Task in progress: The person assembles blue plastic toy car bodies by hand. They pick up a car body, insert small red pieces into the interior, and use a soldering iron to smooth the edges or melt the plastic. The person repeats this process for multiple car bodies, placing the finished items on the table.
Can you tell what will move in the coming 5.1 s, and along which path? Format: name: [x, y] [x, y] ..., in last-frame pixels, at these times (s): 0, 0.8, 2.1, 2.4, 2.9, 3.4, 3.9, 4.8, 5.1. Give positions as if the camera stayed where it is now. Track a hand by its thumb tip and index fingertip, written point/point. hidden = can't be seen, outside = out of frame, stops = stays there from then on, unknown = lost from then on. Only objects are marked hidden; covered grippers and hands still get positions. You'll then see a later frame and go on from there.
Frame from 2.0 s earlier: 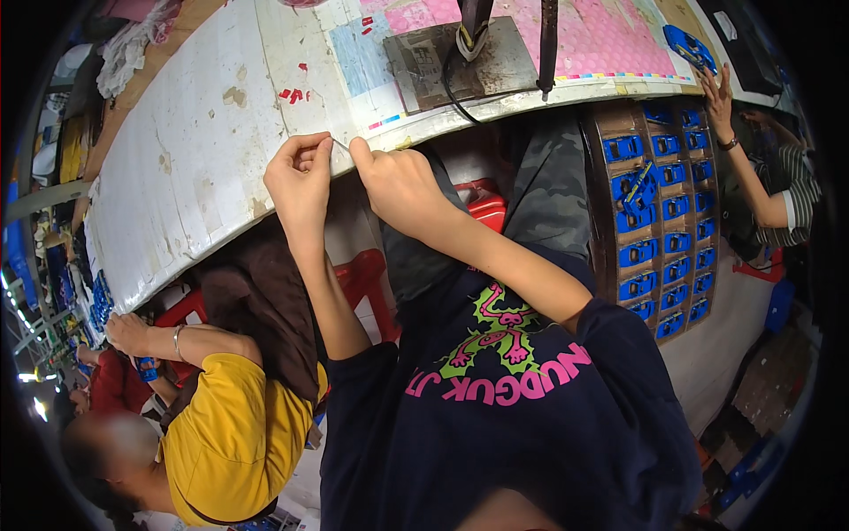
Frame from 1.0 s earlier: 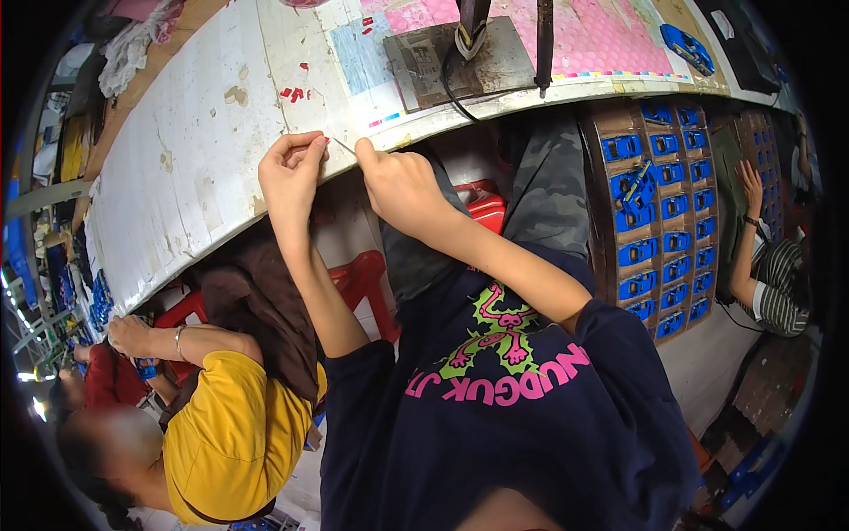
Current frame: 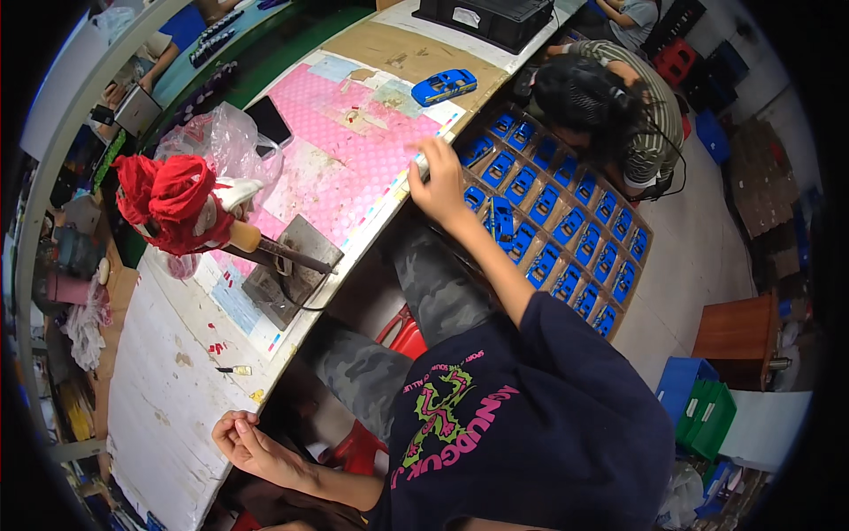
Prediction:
blue toy car body: [443, 88] [447, 85] [445, 221] [418, 336] [407, 361] [416, 342] [435, 373] stops
small red plastic piece: hidden hidden [342, 394] [364, 364] [366, 378] [338, 373] [371, 374] [394, 374] [390, 375]
left hand: [239, 418]/[232, 415] [252, 415]/[245, 411] [336, 397]/[324, 397] [373, 375]/[356, 367] [367, 388]/[358, 376] [330, 380]/[329, 373] [368, 379]/[366, 373] [396, 385]/[389, 370] [392, 383]/[386, 370]
right hand: [417, 164]/[416, 150] [399, 124]/[418, 100] [458, 249]/[455, 192] [462, 340]/[409, 317] [451, 387]/[405, 320] [478, 353]/[395, 313] [496, 365]/[426, 339] [492, 380]/[446, 369] [488, 382]/[443, 373]

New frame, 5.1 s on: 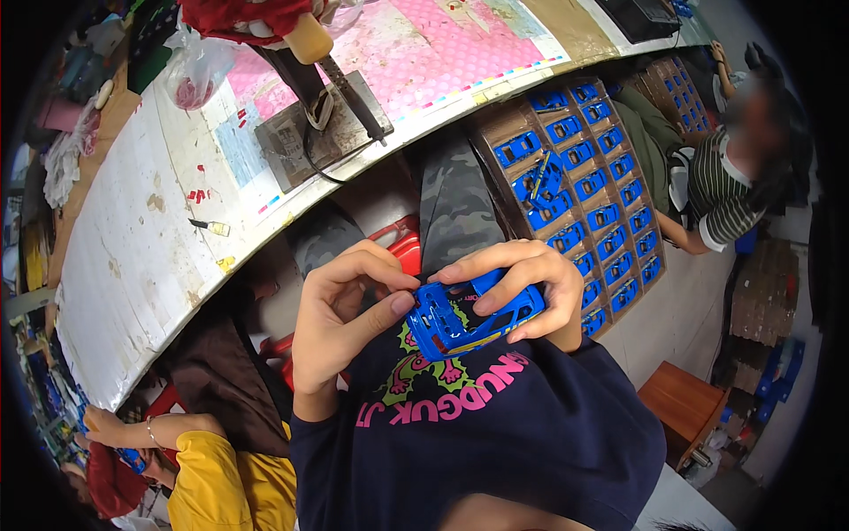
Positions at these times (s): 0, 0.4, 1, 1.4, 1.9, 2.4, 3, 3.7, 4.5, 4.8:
blue toy car body: [475, 313] [482, 318] [477, 338] [488, 348] [498, 348] [514, 334] [429, 222] [431, 152] stops
small red plastic piece: [415, 292] hidden hidden hidden [466, 355] [488, 345] hidden hidden hidden hidden
left hand: [414, 302]/[414, 283] [422, 305]/[421, 290] [431, 335]/[433, 309] [447, 352]/[436, 319] [470, 387]/[451, 344] [480, 349]/[486, 340] [383, 226]/[370, 221] [339, 179]/[377, 160] [323, 178]/[376, 143] [325, 177]/[378, 142]
right hand: [516, 339]/[479, 312] [520, 338]/[489, 316] [526, 348]/[502, 333] [546, 347]/[510, 331] [553, 338]/[519, 318] [554, 320]/[515, 299] [502, 230]/[439, 187] [414, 177]/[441, 130] [418, 175]/[440, 109] [418, 175]/[439, 108]

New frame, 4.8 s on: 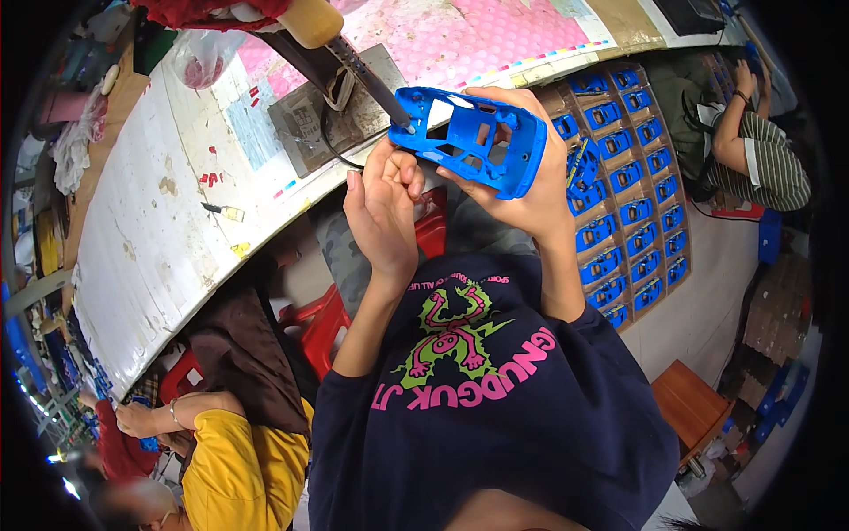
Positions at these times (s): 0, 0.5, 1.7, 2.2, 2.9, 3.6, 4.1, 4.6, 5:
blue toy car body: [467, 139] [466, 139] [465, 139] [461, 136] [468, 206] [526, 271] [273, 254] [148, 232] [150, 233]
left hand: [343, 167]/[403, 125] [343, 168]/[407, 129] [345, 168]/[409, 130] [345, 164]/[410, 129] [425, 207]/[423, 196] [500, 296]/[504, 269] [271, 280]/[243, 268] [173, 220]/[162, 206] [225, 150]/[223, 146]
right hand: [447, 168]/[473, 94] [445, 167]/[473, 92] [445, 167]/[474, 93] [457, 159]/[469, 93] [507, 260]/[476, 173] [543, 226]/[467, 242] [459, 241]/[412, 256] [439, 226]/[425, 227] [460, 196]/[437, 198]

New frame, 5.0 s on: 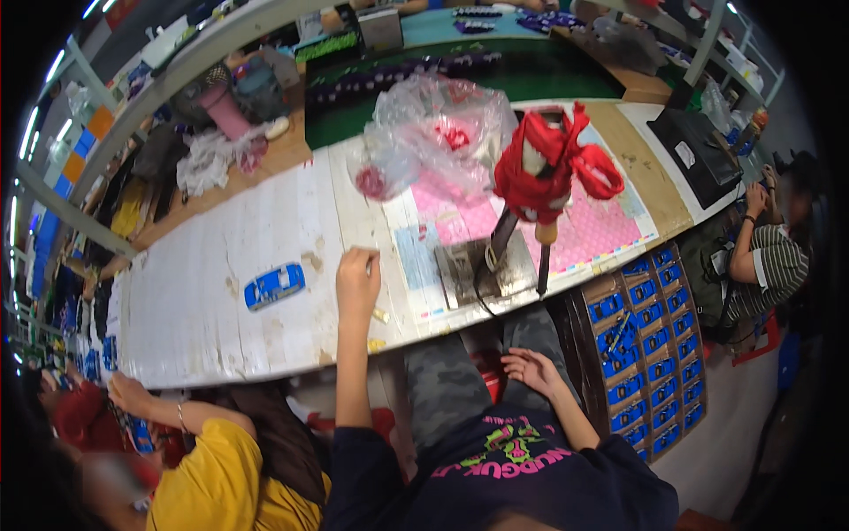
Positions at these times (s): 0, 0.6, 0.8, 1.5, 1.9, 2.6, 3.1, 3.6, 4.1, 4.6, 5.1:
small craft knife with taped handle: [378, 313] [378, 313] [378, 313] [378, 313] [378, 313] [378, 313] [378, 313] [378, 313] [378, 313] [370, 307] [406, 326]
small red plastic piece: hidden hidden hidden hidden hidden hidden hidden hidden [406, 346] [390, 356] [393, 341]
left hand: [375, 258]/[375, 255] [366, 261]/[369, 249] [358, 260]/[362, 250] [357, 258]/[356, 251] [355, 260]/[354, 256] [354, 262]/[355, 255] [354, 261]/[353, 257] [357, 261]/[356, 257] [400, 351]/[399, 348] [385, 363]/[383, 349] [376, 341]/[376, 330]
right hand: [530, 352]/[510, 351] [472, 355]/[460, 360] [466, 353]/[455, 358] [515, 343]/[504, 339] [526, 332]/[542, 312] [523, 331]/[540, 312] [526, 331]/[542, 311] [526, 332]/[540, 313] [419, 373]/[416, 364] [377, 314]/[380, 308] [415, 331]/[412, 331]

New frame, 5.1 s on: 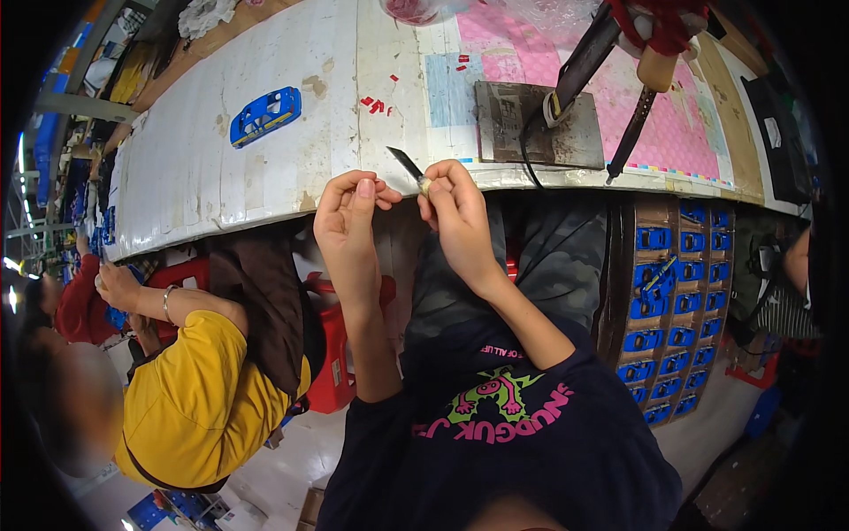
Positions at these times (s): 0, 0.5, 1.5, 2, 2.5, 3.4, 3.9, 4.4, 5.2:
small craft knife with taped handle: [417, 174] [436, 176] [432, 185] [432, 186] [427, 186] [428, 188] [413, 186] [369, 139] [369, 139]
small red plastic piece: [393, 189] [403, 176] [415, 168] [415, 170] [414, 172] [410, 170] [360, 187] [341, 239] [405, 267]
left hand: [370, 185]/[373, 172] [399, 183]/[391, 170] [408, 174]/[407, 165] [409, 176]/[409, 171] [406, 177]/[407, 172] [405, 175]/[403, 171] [357, 192]/[351, 187] [332, 242]/[325, 235] [395, 268]/[387, 267]
right hand: [429, 184]/[426, 184] [433, 194]/[439, 194] [442, 213]/[443, 210] [441, 215]/[442, 213] [438, 218]/[441, 216] [434, 217]/[437, 216] [416, 201]/[424, 204] [446, 296]/[445, 273] [752, 130]/[744, 137]

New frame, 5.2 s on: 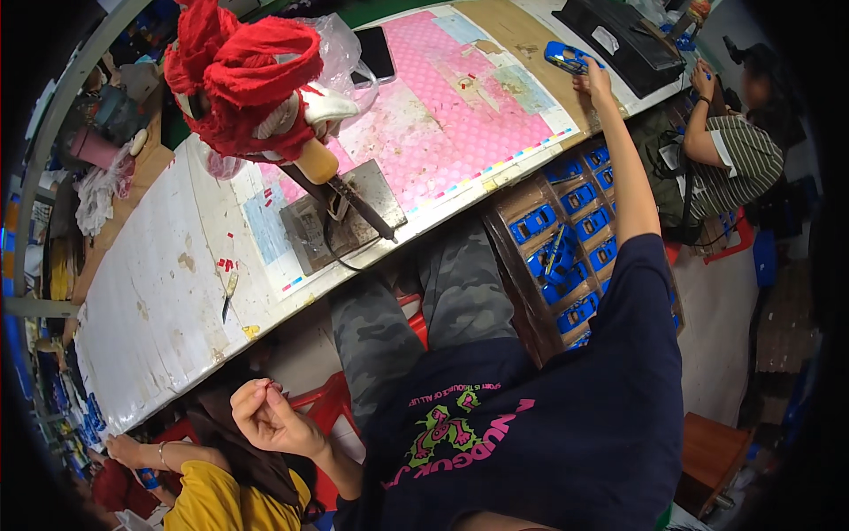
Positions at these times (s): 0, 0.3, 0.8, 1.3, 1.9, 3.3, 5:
blue toy car body: [572, 58] [600, 113] [496, 387] [486, 396] [482, 399] [482, 399] [493, 389]
small red plastic piece: [275, 385] [306, 373] [465, 385] [466, 405] [461, 411] [471, 415] [485, 410]
left hand: [269, 388]/[261, 390] [301, 374]/[295, 378] [461, 394]/[453, 385] [456, 419]/[454, 409] [446, 413]/[450, 409] [451, 422]/[461, 410] [485, 425]/[472, 400]
right hand: [582, 56]/[580, 67] [634, 111]/[606, 106] [570, 395]/[450, 392] [567, 406]/[456, 405] [559, 414]/[451, 406] [548, 419]/[457, 405] [544, 401]/[464, 389]

